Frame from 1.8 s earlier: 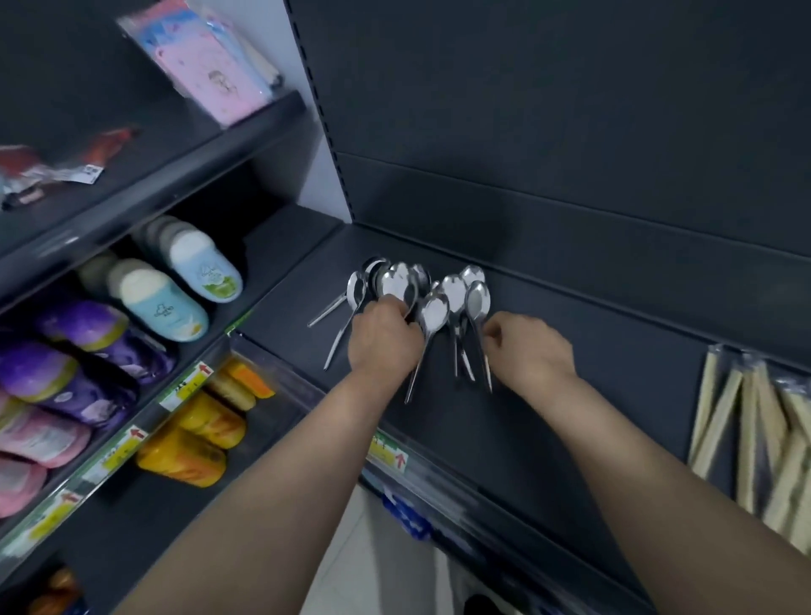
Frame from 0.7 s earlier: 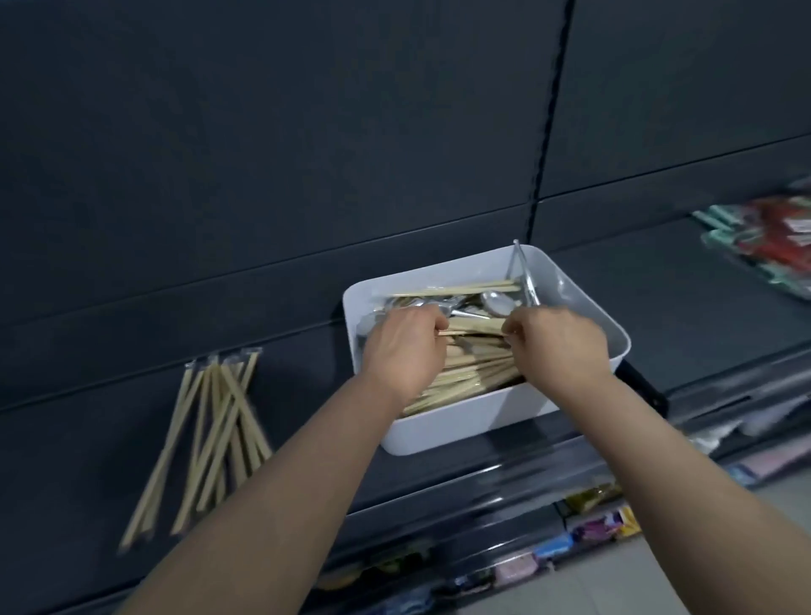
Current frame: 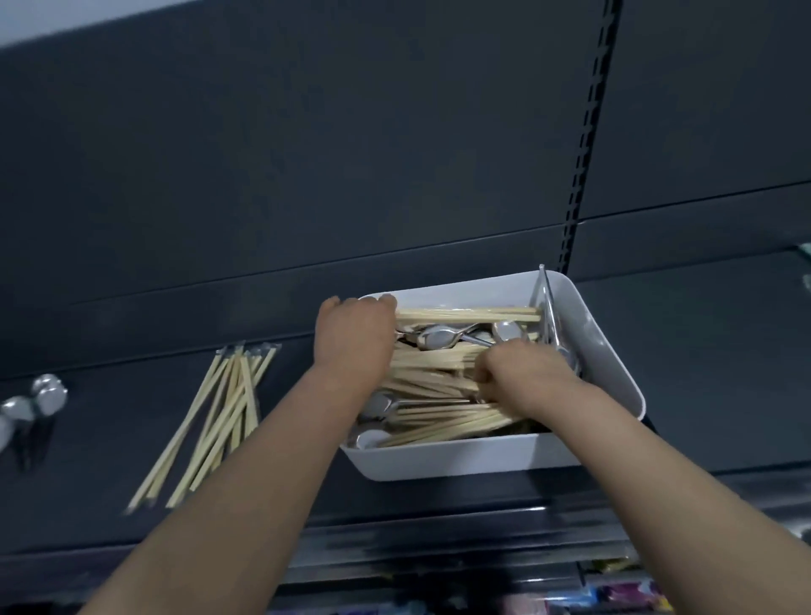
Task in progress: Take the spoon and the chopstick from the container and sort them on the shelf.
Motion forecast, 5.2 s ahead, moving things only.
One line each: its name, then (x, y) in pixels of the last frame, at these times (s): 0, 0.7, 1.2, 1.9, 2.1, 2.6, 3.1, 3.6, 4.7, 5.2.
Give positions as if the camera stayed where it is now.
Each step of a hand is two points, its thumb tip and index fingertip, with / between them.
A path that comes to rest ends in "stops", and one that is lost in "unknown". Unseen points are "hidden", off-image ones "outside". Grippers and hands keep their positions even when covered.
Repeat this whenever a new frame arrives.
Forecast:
wrapped wooden chopsticks: (431, 360) (267, 401) (287, 408) stops
wrapped wooden chopsticks: (412, 318) (189, 391) hidden hidden hidden hidden hidden hidden hidden hidden
wrapped wooden chopsticks: hidden hidden hidden hidden (452, 360) (420, 320) (226, 379) (219, 386) hidden hidden
wrapped wooden chopsticks: hidden hidden hidden hidden hidden (457, 355) (339, 350) (271, 399) stops
bunch of wrapped chopsticks: hidden hidden hidden hidden hidden hidden hidden hidden (478, 305) (465, 227)
left hand: (370, 321)/(382, 314) (180, 416)/(175, 430) (256, 357)/(266, 349) (423, 348)/(444, 362) (402, 331)/(425, 339) (378, 320)/(394, 313) (207, 397)/(214, 379) (205, 397)/(221, 390) (459, 388)/(455, 385) (427, 336)/(416, 340)
right hand: (480, 378)/(476, 376) (232, 388)/(250, 386) (307, 355)/(294, 349) (506, 410)/(500, 404) (516, 400)/(512, 383) (515, 353)/(510, 355) (301, 350)/(312, 319) (264, 378)/(264, 373) (505, 329)/(509, 335) (471, 251)/(478, 252)

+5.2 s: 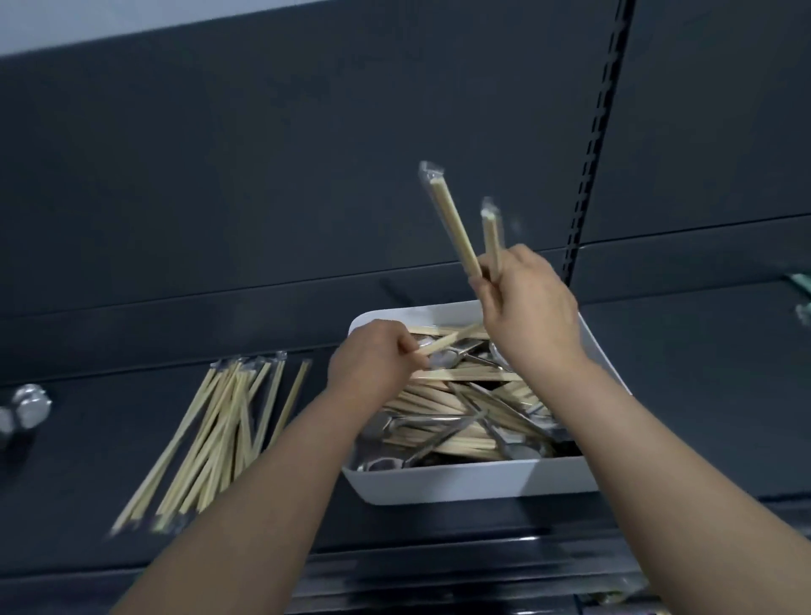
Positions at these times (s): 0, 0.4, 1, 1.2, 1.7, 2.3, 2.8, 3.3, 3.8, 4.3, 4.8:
bunch of wrapped chopsticks: (471, 247) (291, 246) (258, 413) (278, 400) (278, 400) (278, 400) hidden hidden hidden hidden hidden
wrapped wooden chopsticks: (437, 345) (265, 358) (203, 414) (204, 434) hidden hidden hidden hidden hidden hidden hidden
wrapped wooden chopsticks: hidden hidden hidden hidden hidden (461, 369) (388, 343) (318, 284) (194, 422) hidden hidden
wrapped wooden chopsticks: hidden hidden hidden hidden hidden hidden (439, 391) (372, 248) (257, 423) (265, 463) hidden
left hand: (431, 356)/(420, 359) (260, 370)/(248, 375) (209, 422)/(202, 411) (218, 396)/(220, 386) (382, 353)/(391, 353) (419, 353)/(432, 349) (336, 342)/(354, 331) (280, 329)/(291, 328) (183, 415)/(187, 405) (310, 348)/(318, 348) (433, 384)/(435, 389)
right hand: (479, 272)/(485, 272) (273, 275)/(281, 273) (217, 406)/(234, 403) (257, 383)/(270, 377) (441, 360)/(432, 351) (512, 328)/(499, 329) (487, 332)/(469, 331) (395, 267)/(394, 275) (250, 396)/(270, 400) (369, 358)/(368, 356) (531, 379)/(514, 374)

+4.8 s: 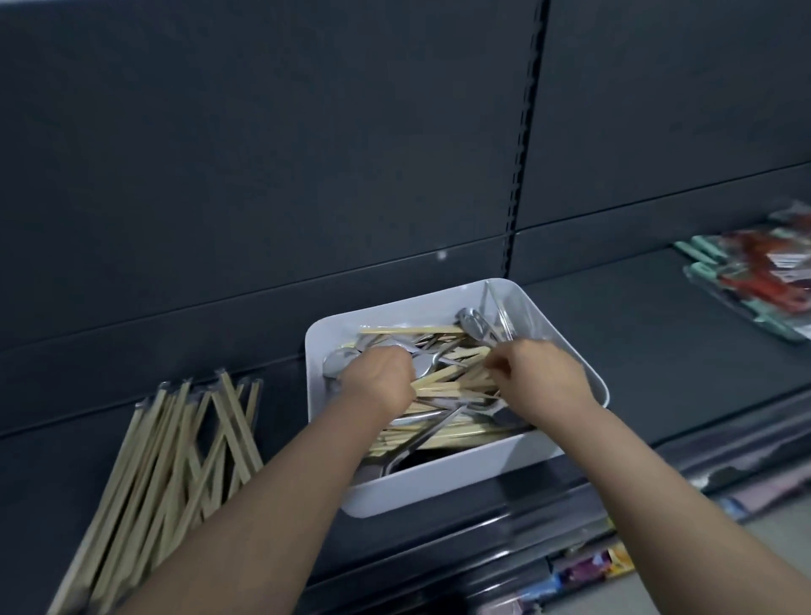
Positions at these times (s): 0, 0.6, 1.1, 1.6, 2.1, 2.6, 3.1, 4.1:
wrapped wooden chopsticks: (437, 377) (373, 364) (223, 425) (207, 476) stops
metal spoon: hidden hidden hidden hidden (384, 344) (359, 333) (81, 441) outside
metal spoon: hidden hidden hidden hidden hidden (403, 340) (150, 422) outside
left hand: (402, 382)/(404, 387) (329, 369)/(348, 357) (199, 457)/(198, 462) (325, 355)/(355, 332) (368, 347)/(350, 353) (354, 345)/(345, 369) (97, 481)/(94, 479) outside
right hand: (497, 361)/(480, 359) (420, 362)/(411, 369) (334, 399)/(326, 401) (415, 364)/(403, 365) (450, 379)/(434, 373) (446, 341)/(424, 330) (215, 424)/(160, 405) outside

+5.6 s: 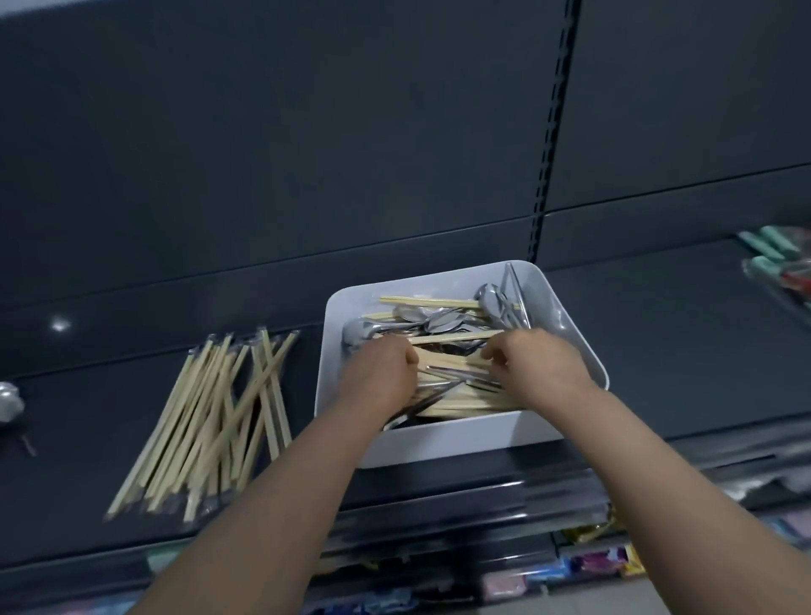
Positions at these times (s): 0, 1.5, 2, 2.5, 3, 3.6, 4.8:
metal spoon: hidden (144, 388) outside hidden hidden hidden hidden
metal spoon: hidden (203, 349) (2, 424) outside hidden hidden hidden
metal spoon: hidden hidden hidden hidden hidden (497, 310) (510, 276)
left hand: (405, 358)/(417, 362) (125, 398)/(119, 402) outside outside (254, 343)/(264, 332) (413, 327)/(420, 327) (479, 387)/(456, 375)
right hand: (498, 356)/(478, 347) (226, 375)/(211, 372) (22, 444)/(18, 458) (21, 432)/(20, 436) (304, 357)/(303, 362) (527, 338)/(519, 334) (513, 272)/(506, 267)

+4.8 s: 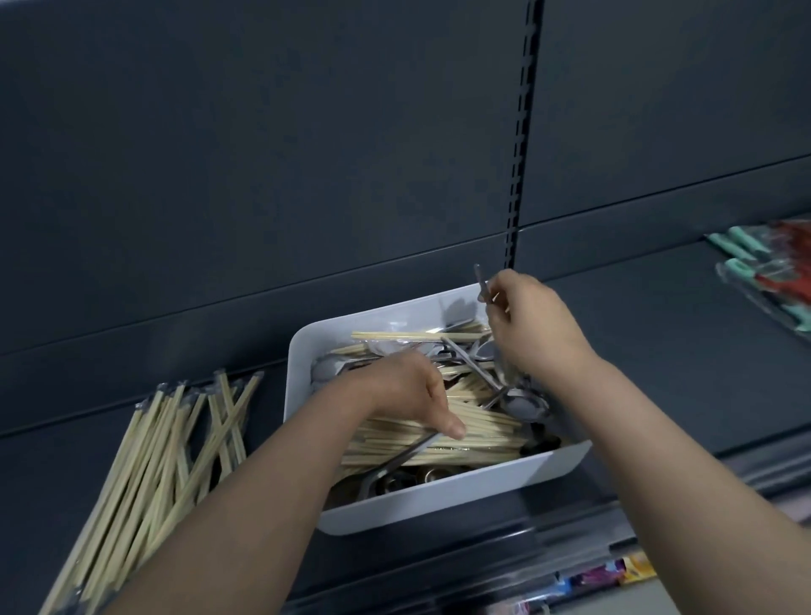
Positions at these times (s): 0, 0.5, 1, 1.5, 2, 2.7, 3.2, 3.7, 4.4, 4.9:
metal spoon: (489, 304) (499, 353) (481, 337) (533, 291) (531, 305) (492, 319) (370, 287) (8, 454) outside outside
metal spoons: hidden hidden (440, 360) (460, 286) (473, 362) (455, 372) (342, 318) outside outside outside
left hand: (466, 430)/(440, 416) (446, 366)/(434, 365) (412, 360)/(412, 356) (404, 321)/(407, 302) (438, 370)/(432, 374) (454, 386)/(424, 380) (297, 357)/(299, 373) outside outside outside
right hand: (492, 299)/(484, 294) (538, 366)/(533, 370) (518, 364)/(505, 326) (571, 337)/(553, 307) (569, 348)/(547, 328) (537, 365)/(511, 350) (413, 342)/(394, 301) (62, 488)/(49, 476) outside outside

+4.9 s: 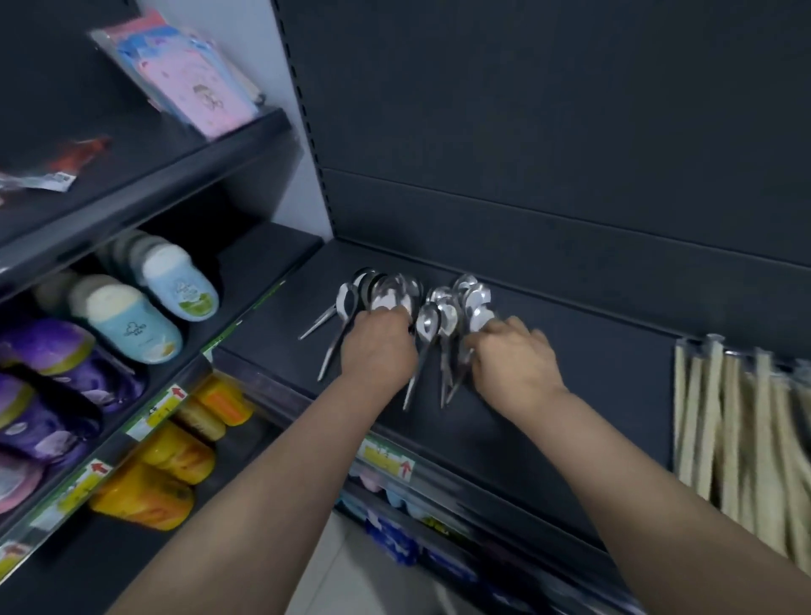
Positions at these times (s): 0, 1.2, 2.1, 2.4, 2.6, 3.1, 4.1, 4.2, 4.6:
left hand: (399, 333)/(401, 324) outside outside outside outside outside outside outside outside
right hand: (482, 352)/(468, 345) outside outside outside outside outside outside outside outside

